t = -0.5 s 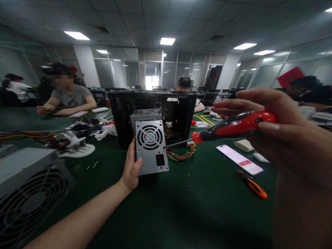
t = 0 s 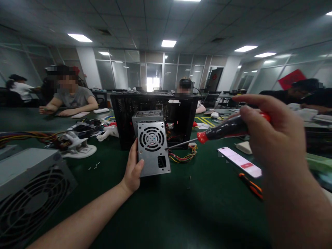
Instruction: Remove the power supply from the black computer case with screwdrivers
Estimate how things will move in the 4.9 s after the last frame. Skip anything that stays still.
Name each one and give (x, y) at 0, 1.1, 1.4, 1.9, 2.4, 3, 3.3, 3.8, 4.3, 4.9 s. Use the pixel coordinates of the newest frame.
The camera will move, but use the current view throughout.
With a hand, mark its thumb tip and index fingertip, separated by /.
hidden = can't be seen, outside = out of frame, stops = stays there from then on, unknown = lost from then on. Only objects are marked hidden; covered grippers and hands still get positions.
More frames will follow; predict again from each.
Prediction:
red and black screwdriver: (223, 130) (227, 132) (225, 135) (225, 130) (227, 133) (228, 137) (229, 138) (222, 130) (225, 131) (225, 128)
right hand: (234, 108)/(229, 98) (241, 143)/(237, 103) (234, 128)/(232, 108) (231, 121)/(221, 113) (250, 141)/(231, 128) (250, 142)/(236, 118) (246, 145)/(232, 127) (239, 106)/(228, 109) (237, 136)/(229, 118) (239, 130)/(232, 104)

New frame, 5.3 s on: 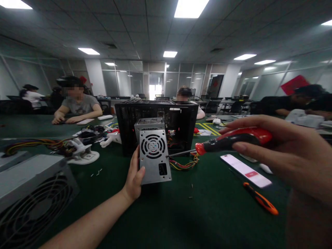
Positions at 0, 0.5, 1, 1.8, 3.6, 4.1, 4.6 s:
red and black screwdriver: (224, 142) (222, 142) (218, 136) (220, 139) (222, 143) stops
right hand: (222, 140)/(221, 129) (237, 148)/(231, 120) (225, 121)/(232, 116) (218, 124)/(231, 131) (237, 147)/(224, 125) unknown

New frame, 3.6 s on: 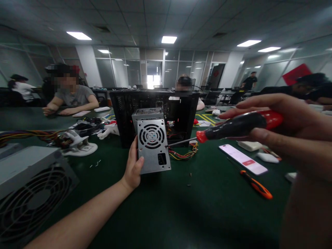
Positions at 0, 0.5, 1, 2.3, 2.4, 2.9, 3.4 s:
red and black screwdriver: (228, 129) (229, 131) (230, 133) (220, 129) (220, 130) (225, 129) (217, 125)

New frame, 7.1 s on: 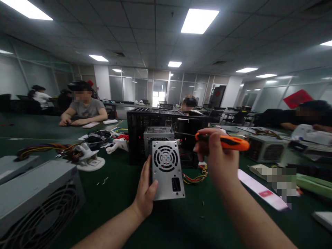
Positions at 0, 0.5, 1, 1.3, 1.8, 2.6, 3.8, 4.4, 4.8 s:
silver power supply with round fan grille: (167, 169) (168, 170) (168, 170) (169, 170) (168, 170) (174, 174) (170, 176) (171, 174) (171, 173)
orange and black screwdriver: (218, 140) (185, 140) (168, 144) (183, 143) (173, 147) (185, 145) (200, 146) (192, 143) (187, 147)
left hand: (155, 179)/(150, 157) (156, 179)/(150, 158) (156, 179)/(150, 157) (156, 179)/(150, 157) (156, 179)/(150, 157) (161, 182)/(155, 162) (164, 143)/(161, 144) (170, 158)/(163, 148) (170, 157)/(162, 147)
right hand: (210, 129)/(202, 136) (181, 139)/(179, 146) (172, 147)/(172, 152) (181, 141)/(179, 146) (178, 143)/(178, 148) (185, 140)/(189, 152) (177, 137)/(180, 146) (188, 135)/(191, 142) (185, 144)/(189, 151)

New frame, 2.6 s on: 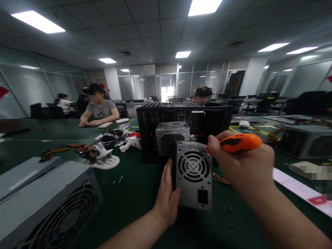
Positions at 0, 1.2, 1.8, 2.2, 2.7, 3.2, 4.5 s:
orange and black screwdriver: (228, 145) (231, 142) (234, 140) (231, 148) (232, 146) (257, 140) (260, 140)
left hand: (179, 184)/(170, 160) (181, 140)/(177, 141) (189, 158)/(179, 145) stops
right hand: (209, 135)/(216, 150) (197, 132)/(201, 143) (214, 129)/(217, 138) (210, 140)/(215, 149) (215, 136)/(218, 147) (230, 132)/(235, 147) (227, 140)/(234, 154)

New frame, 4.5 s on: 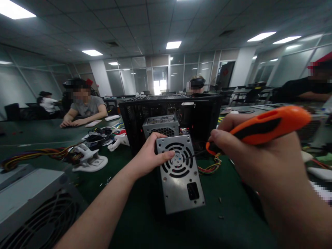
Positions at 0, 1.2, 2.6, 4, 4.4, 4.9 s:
orange and black screwdriver: (246, 133) (249, 124) (301, 162) hidden (251, 221) (251, 221)
small screw: (220, 200) (220, 200) (220, 200) hidden (214, 139) (186, 137)
right hand: (211, 132)/(219, 149) (216, 119)/(220, 133) (260, 160)/(258, 141) (229, 200)/(225, 207) (209, 140)/(208, 139) (183, 138)/(189, 140)

